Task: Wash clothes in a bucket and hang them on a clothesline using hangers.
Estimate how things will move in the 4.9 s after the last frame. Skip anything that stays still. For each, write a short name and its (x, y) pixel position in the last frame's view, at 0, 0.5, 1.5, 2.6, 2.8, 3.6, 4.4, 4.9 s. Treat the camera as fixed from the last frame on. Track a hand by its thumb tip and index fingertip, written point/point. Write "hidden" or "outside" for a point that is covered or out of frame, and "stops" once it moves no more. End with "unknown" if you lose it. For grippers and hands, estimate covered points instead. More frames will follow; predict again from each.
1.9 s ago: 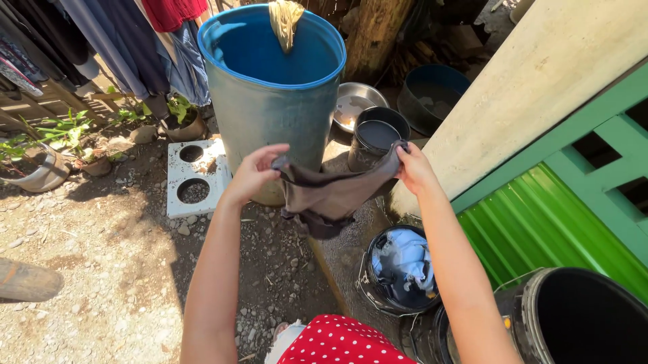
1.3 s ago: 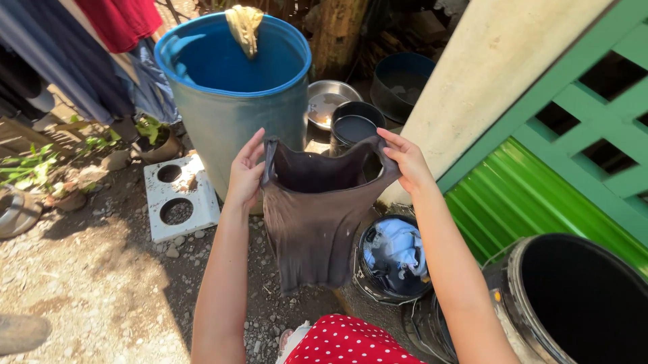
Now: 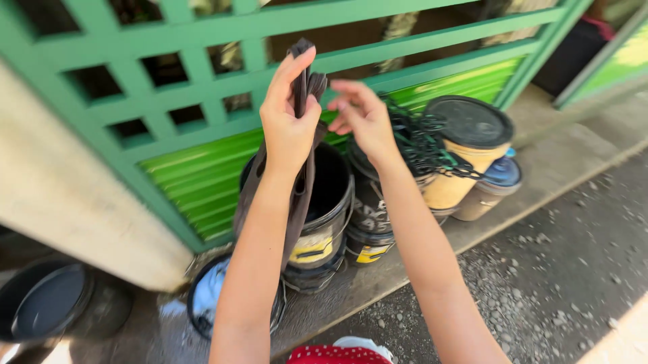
dark brown tank top: (302, 187) (371, 189) (359, 189) (247, 234) (170, 281) outside outside outside
black plastic hanger: hidden hidden (427, 143) (184, 82) (71, 132) outside outside outside
left hand: (312, 101)/(309, 57) (388, 111)/(387, 71) (381, 126)/(385, 88) (205, 168)/(166, 125) (111, 230)/(69, 195) outside outside outside
right hand: (341, 107)/(336, 87) (411, 149)/(422, 148) (415, 149)/(419, 147) (258, 163)/(257, 154) (149, 230)/(138, 208) outside outside outside

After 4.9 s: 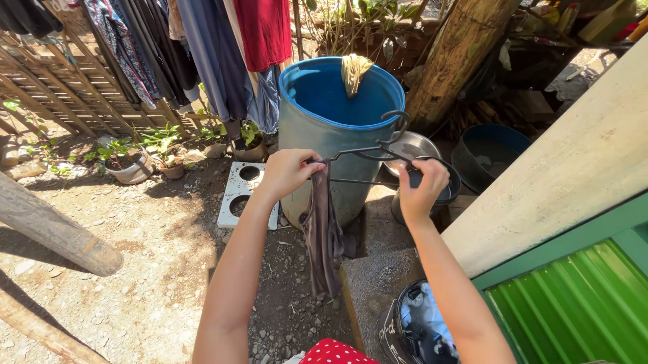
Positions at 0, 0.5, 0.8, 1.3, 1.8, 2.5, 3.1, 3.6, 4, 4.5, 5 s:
dark brown tank top: (323, 231) (306, 216) (306, 227) (324, 243) (337, 246) (338, 255) (342, 248) (275, 208) (236, 148) (250, 120) (249, 74)
black plastic hanger: (370, 164) (385, 145) (337, 153) (323, 196) (343, 187) (353, 188) (327, 188) (283, 146) (248, 110) (224, 72) (249, 13)
left hand: (323, 167)/(319, 164) (321, 160)/(315, 156) (283, 169)/(279, 165) (267, 205)/(265, 198) (290, 198)/(289, 190) (302, 197)/(300, 190) (292, 197)/(291, 193) (294, 139)/(288, 137) (248, 112)/(251, 117) (227, 67)/(228, 66) (224, 25)/(215, 20)
right hand: (398, 169)/(414, 162) (331, 219)/(333, 214) (341, 214)/(334, 219) (397, 179)/(391, 179) (397, 173)/(394, 176) (398, 200)/(405, 192) (370, 201)/(375, 193) (311, 175)/(308, 167) (295, 127)/(292, 117) (246, 64)/(245, 50) (272, 8)/(278, 8)

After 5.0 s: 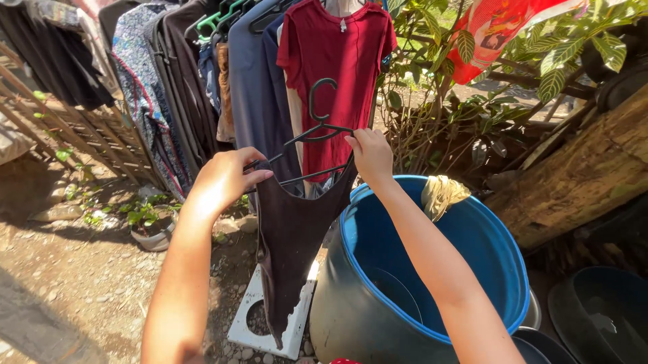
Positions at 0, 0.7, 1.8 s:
dark brown tank top: (296, 238) (326, 130) (332, 114)
black plastic hanger: (312, 150) (347, 39) (365, 20)
left hand: (271, 174)/(259, 162) (321, 43)/(318, 41) (333, 26)/(330, 9)
right hand: (346, 138)/(354, 138) (360, 59)/(370, 33) (351, 53)/(352, 28)

